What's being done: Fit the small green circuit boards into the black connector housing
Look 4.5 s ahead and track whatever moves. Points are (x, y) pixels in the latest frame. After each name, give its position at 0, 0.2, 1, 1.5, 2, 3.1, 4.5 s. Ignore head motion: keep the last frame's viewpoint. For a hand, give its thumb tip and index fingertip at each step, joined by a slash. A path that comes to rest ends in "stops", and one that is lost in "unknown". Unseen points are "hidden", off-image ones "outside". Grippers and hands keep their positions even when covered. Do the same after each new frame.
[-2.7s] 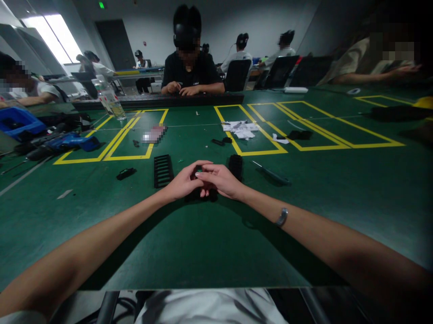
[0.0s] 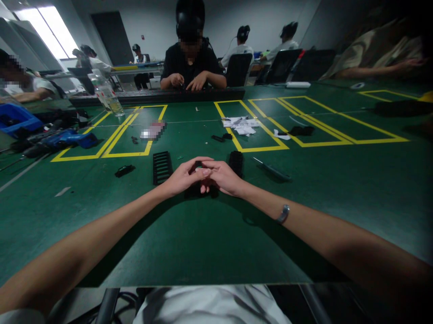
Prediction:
left hand: (210, 172)/(214, 161) (210, 172)/(213, 161) (200, 160)/(210, 161) (201, 165)/(209, 164) (201, 166)/(208, 162) (201, 165)/(205, 157) (202, 166)/(202, 163)
right hand: (197, 171)/(193, 174) (198, 171)/(195, 174) (201, 163)/(196, 175) (202, 165)/(199, 176) (205, 165)/(197, 172) (205, 164)/(198, 162) (206, 165)/(197, 166)

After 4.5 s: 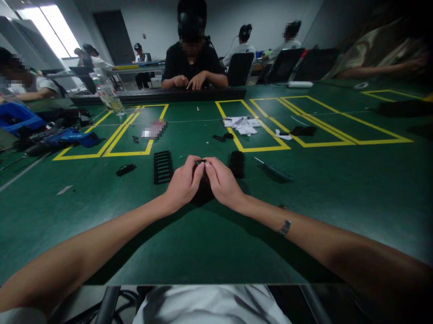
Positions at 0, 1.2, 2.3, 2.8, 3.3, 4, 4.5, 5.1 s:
left hand: (203, 165)/(203, 162) (201, 166)/(201, 173) (201, 163)/(201, 172) (201, 163)/(203, 170) (201, 164)/(204, 170) (201, 163)/(203, 170) (201, 161)/(201, 172) (206, 169)/(203, 173)

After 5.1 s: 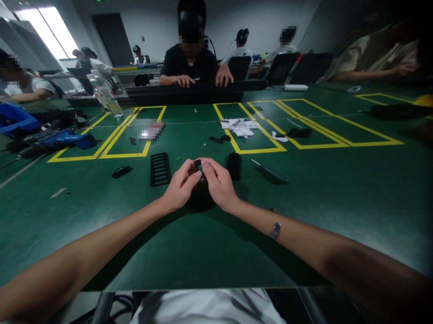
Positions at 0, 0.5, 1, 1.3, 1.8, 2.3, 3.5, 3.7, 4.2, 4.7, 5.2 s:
small black connector housing with green circuit board: (199, 167) (200, 169) (204, 173) (204, 174) (205, 173) (203, 170) stops
left hand: (201, 172)/(198, 176) (201, 169)/(197, 179) (200, 171)/(198, 181) (201, 174)/(200, 169) (204, 180)/(208, 168) (201, 176)/(206, 164) (200, 174)/(205, 164) (201, 174)/(206, 164) (200, 174)/(205, 163) stops
right hand: (204, 163)/(194, 162) (205, 160)/(195, 165) (208, 160)/(196, 169) (207, 160)/(198, 170) (208, 160)/(198, 167) (201, 170)/(197, 169) stops

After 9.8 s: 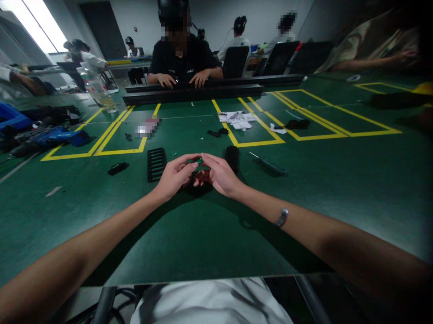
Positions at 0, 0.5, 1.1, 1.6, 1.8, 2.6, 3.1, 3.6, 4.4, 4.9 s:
small black connector housing with green circuit board: (202, 164) (202, 165) (201, 166) (200, 165) (200, 165) (201, 168) (201, 172) (199, 175) (198, 166) (193, 164)
left hand: (198, 165)/(201, 156) (203, 169)/(203, 157) (201, 170)/(203, 158) (201, 170)/(205, 158) (202, 170)/(206, 158) (203, 174)/(209, 171) (206, 179)/(205, 178) (204, 179)/(201, 180) (198, 174)/(203, 164) (193, 169)/(199, 164)
right hand: (201, 155)/(197, 161) (201, 155)/(194, 162) (200, 156)/(196, 163) (200, 157)/(197, 162) (200, 157)/(196, 163) (199, 158)/(194, 165) (199, 157)/(194, 171) (197, 160)/(195, 175) (199, 158)/(192, 167) (197, 160)/(197, 175)

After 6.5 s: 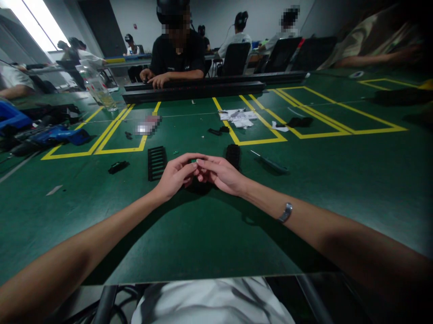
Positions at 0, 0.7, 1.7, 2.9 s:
right hand: (197, 162)/(195, 165) (197, 162)/(194, 165) (203, 154)/(198, 163) (201, 158)/(197, 164)

